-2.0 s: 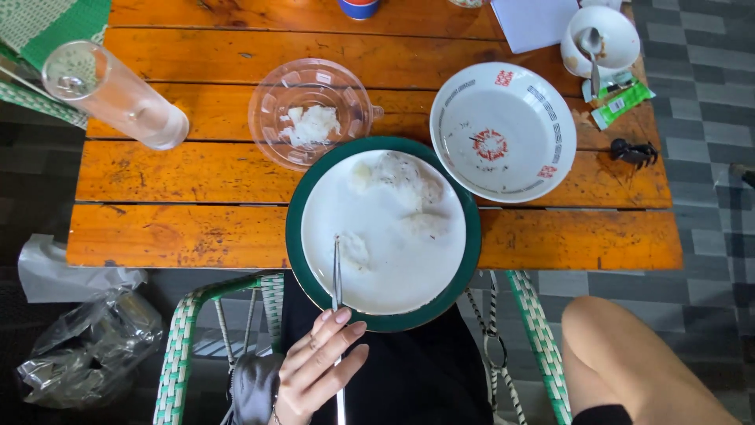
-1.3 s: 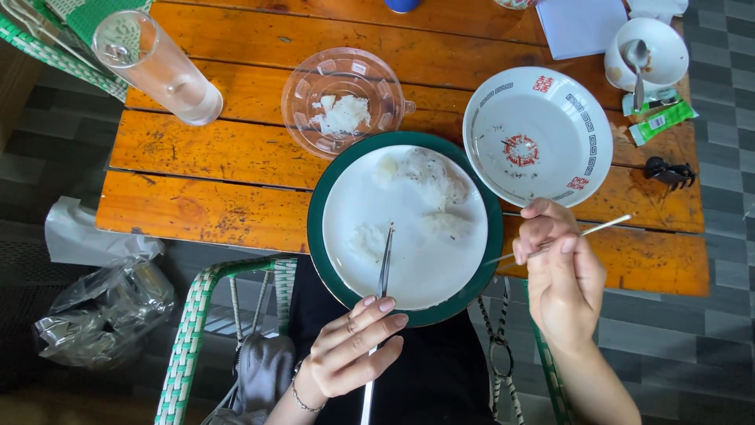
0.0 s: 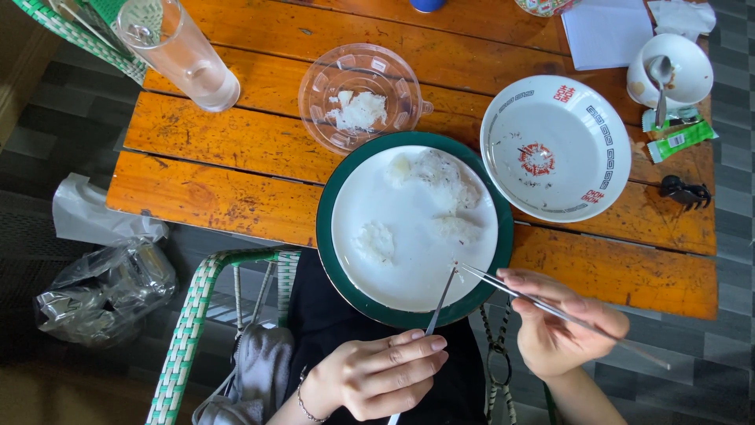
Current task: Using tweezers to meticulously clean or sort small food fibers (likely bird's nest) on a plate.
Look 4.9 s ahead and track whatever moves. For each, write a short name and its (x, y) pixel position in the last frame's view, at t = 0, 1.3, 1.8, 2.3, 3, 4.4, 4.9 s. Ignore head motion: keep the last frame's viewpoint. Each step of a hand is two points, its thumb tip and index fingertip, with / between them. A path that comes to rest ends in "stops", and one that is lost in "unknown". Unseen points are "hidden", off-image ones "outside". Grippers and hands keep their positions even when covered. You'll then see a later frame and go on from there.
metal tweezers: (425, 342) (422, 335) (424, 335) (423, 336) hidden (294, 239) (312, 279)
metal tweezers: (564, 315) (563, 307) (563, 306) (561, 305) (576, 301) (451, 252) (433, 259)
left hand: (430, 380)/(434, 380) (424, 379)/(429, 379) (426, 379)/(430, 380) (425, 378)/(429, 379) (346, 208)/(357, 207) (314, 239)/(314, 231) (329, 276)/(340, 284)
right hand: (518, 301)/(569, 302) (519, 292)/(558, 302) (521, 291)/(557, 301) (522, 290)/(555, 300) (541, 283)/(572, 294) (423, 257)/(431, 253) (406, 262)/(411, 261)

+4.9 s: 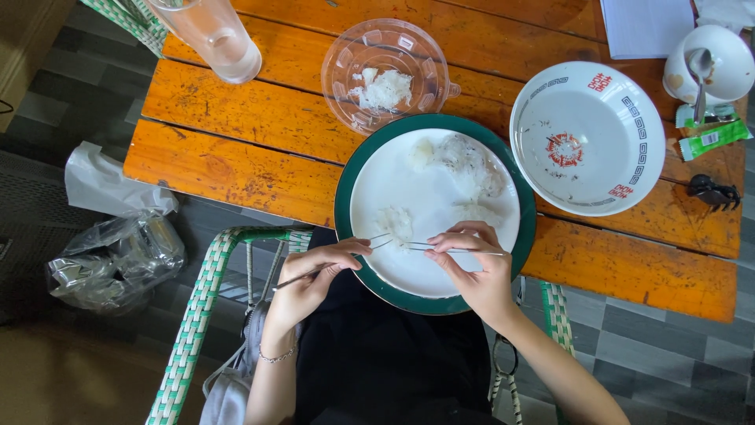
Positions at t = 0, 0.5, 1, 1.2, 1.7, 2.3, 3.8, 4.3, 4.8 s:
metal tweezers: (332, 263) (330, 267) (338, 259) (339, 252) (345, 253) (344, 253) (321, 246) (309, 242) (326, 224)
metal tweezers: (455, 249) (466, 238) (469, 238) (470, 237) (479, 243) (478, 237) (430, 60) (435, 60) (507, 138)
small white clump of bird's nest fibers: (394, 224) (394, 224) (394, 224) (394, 224) (394, 224) (394, 224) (394, 224) (383, 217) (415, 216)
left hand: (348, 261)/(360, 270) (347, 266)/(358, 276) (356, 262)/(365, 272) (357, 254)/(362, 264) (359, 252)/(363, 265) (360, 253)/(364, 267) (332, 249)/(342, 251) (320, 244)/(329, 245) (346, 220)/(345, 229)
right hand: (427, 251)/(433, 250) (437, 241)/(446, 246) (442, 241)/(454, 246) (442, 240)/(453, 245) (446, 242)/(459, 248) (450, 240)/(463, 245) (403, 65)/(411, 67) (410, 66)/(420, 64) (469, 138)/(490, 136)

